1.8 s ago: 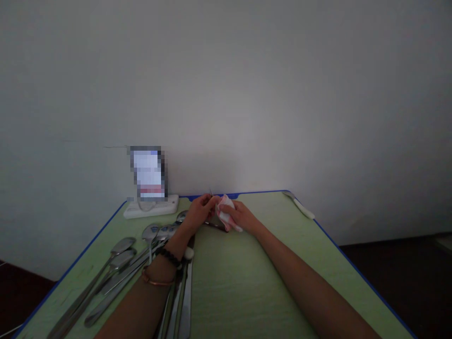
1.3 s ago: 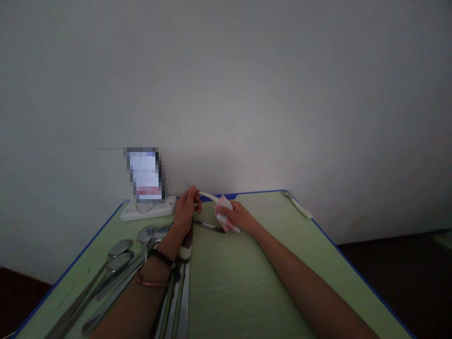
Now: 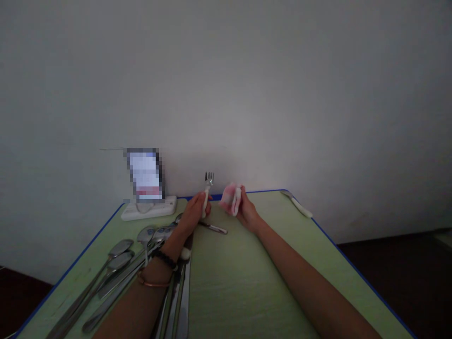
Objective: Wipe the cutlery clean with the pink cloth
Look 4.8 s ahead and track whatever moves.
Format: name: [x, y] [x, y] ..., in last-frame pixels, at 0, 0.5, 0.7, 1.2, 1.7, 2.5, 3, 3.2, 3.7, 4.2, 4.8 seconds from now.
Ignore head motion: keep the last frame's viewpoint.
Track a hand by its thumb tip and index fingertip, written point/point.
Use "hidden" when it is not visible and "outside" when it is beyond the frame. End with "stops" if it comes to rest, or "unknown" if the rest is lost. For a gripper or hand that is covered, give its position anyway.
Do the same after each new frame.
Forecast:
white-handled fork: [206, 195] [219, 203] stops
left hand: [206, 191]/[210, 199] [221, 204]/[222, 211] stops
right hand: [241, 185]/[228, 190] [241, 186]/[230, 189] [233, 192]/[229, 193] [234, 197]/[229, 197] [226, 199]/[225, 197] stops

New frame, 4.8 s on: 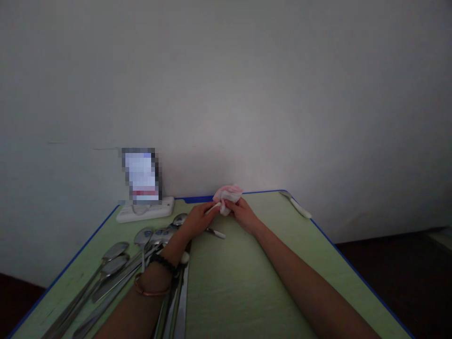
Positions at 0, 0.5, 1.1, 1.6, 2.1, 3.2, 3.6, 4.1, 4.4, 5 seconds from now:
right hand: [224, 200]/[222, 199] [224, 200]/[222, 198] [223, 201]/[222, 199] [223, 201]/[222, 198] [227, 201]/[226, 196] [227, 199]/[227, 197] [226, 203]/[227, 200] [227, 200]/[227, 196] [228, 195]/[228, 192] [232, 193]/[228, 193]

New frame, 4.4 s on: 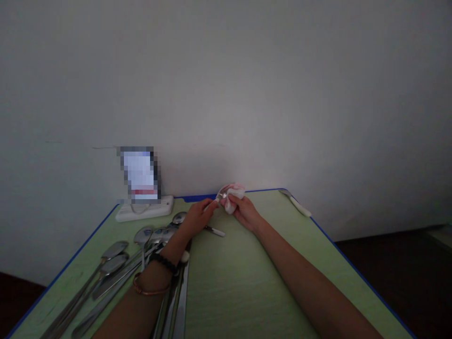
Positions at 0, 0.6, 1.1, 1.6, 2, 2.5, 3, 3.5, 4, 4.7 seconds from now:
white-handled fork: [218, 201] [217, 199] [217, 205] [219, 211] [222, 208] [221, 206] [222, 207] [219, 200] stops
left hand: [217, 201]/[218, 208] [215, 199]/[215, 204] [219, 206]/[217, 214] [220, 205]/[213, 222] [223, 211]/[218, 220] [222, 209]/[220, 216] [221, 212]/[221, 212] [216, 203]/[213, 200] stops
right hand: [228, 194]/[227, 191] [232, 191]/[227, 191] [226, 196]/[221, 196] [231, 192]/[222, 196] [235, 186]/[227, 196] [232, 189]/[224, 197] [236, 186]/[230, 194] [235, 187]/[230, 192] [235, 189]/[233, 191] [227, 195]/[227, 196]

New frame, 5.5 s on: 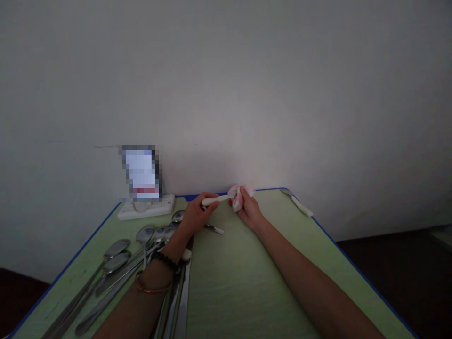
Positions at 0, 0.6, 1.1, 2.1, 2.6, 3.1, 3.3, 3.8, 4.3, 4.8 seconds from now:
white-handled fork: [222, 199] [220, 200] [221, 203] [220, 200] [221, 200] [228, 200] [228, 197] [231, 201] stops
pink and white cloth: [239, 196] [236, 197] [234, 199] [231, 195] [228, 195] [236, 192] [230, 195] [238, 192] stops
left hand: [218, 201]/[216, 198] [217, 199]/[216, 214] [215, 198]/[211, 219] [218, 200]/[211, 216] [221, 202]/[212, 216] [223, 209]/[219, 218] [224, 211]/[218, 222] [226, 214]/[217, 224] [224, 213]/[215, 224] [223, 210]/[216, 221]
right hand: [240, 184]/[238, 189] [244, 182]/[231, 190] [231, 190]/[229, 195] [236, 185]/[230, 188] [230, 191]/[227, 195] [237, 186]/[237, 187] [232, 190]/[230, 193] [241, 184]/[240, 186] [235, 188]/[235, 190] [246, 182]/[239, 187]

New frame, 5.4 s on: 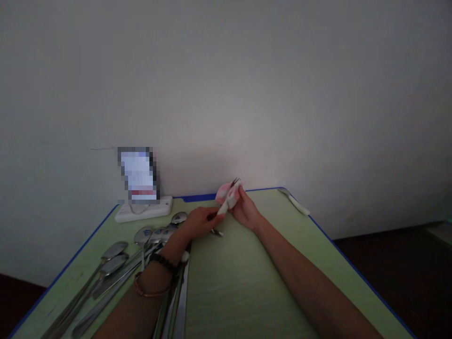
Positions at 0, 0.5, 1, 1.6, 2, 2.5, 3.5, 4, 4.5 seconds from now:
white-handled fork: [227, 200] [235, 196] [230, 203] [198, 212] [202, 205] [207, 194] [193, 185] [183, 192] [131, 189]
pink and white cloth: [230, 195] [233, 195] [230, 205] [210, 214] [198, 235] [215, 202] [198, 191] [222, 203] [204, 217]
left hand: [224, 214]/[217, 222] [225, 214]/[217, 224] [220, 203]/[214, 214] [193, 206]/[176, 231] [147, 172]/[129, 199] [187, 188]/[174, 209] [179, 165]/[170, 201] [134, 154]/[141, 177] [166, 160]/[154, 210]
right hand: [237, 183]/[230, 190] [235, 185]/[232, 189] [226, 196]/[229, 207] [214, 211]/[213, 218] [192, 235]/[203, 238] [204, 203]/[203, 204] [191, 203]/[191, 195] [209, 217]/[203, 211] [194, 228]/[196, 231]

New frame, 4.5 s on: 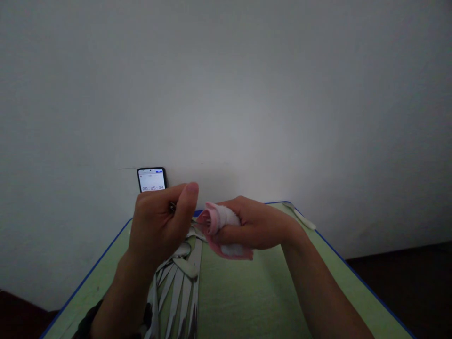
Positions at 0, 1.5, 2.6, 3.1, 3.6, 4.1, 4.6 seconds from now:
white-handled fork: [174, 207] [224, 222] [214, 214] [224, 221] [223, 224] [222, 221] [224, 215]
pink and white cloth: [222, 229] [238, 215] [220, 216] [242, 229] [238, 236] [240, 233] [238, 227]
left hand: [197, 185]/[188, 223] [206, 224]/[205, 245] [207, 212]/[207, 230] [204, 221]/[204, 239] [212, 223]/[210, 240] [214, 223]/[209, 240] [217, 211]/[210, 229]
right hand: [215, 237]/[215, 241] [229, 224]/[224, 222] [212, 218]/[218, 218] [225, 219]/[234, 225] [218, 224]/[229, 231] [219, 223]/[230, 230] [219, 223]/[227, 223]

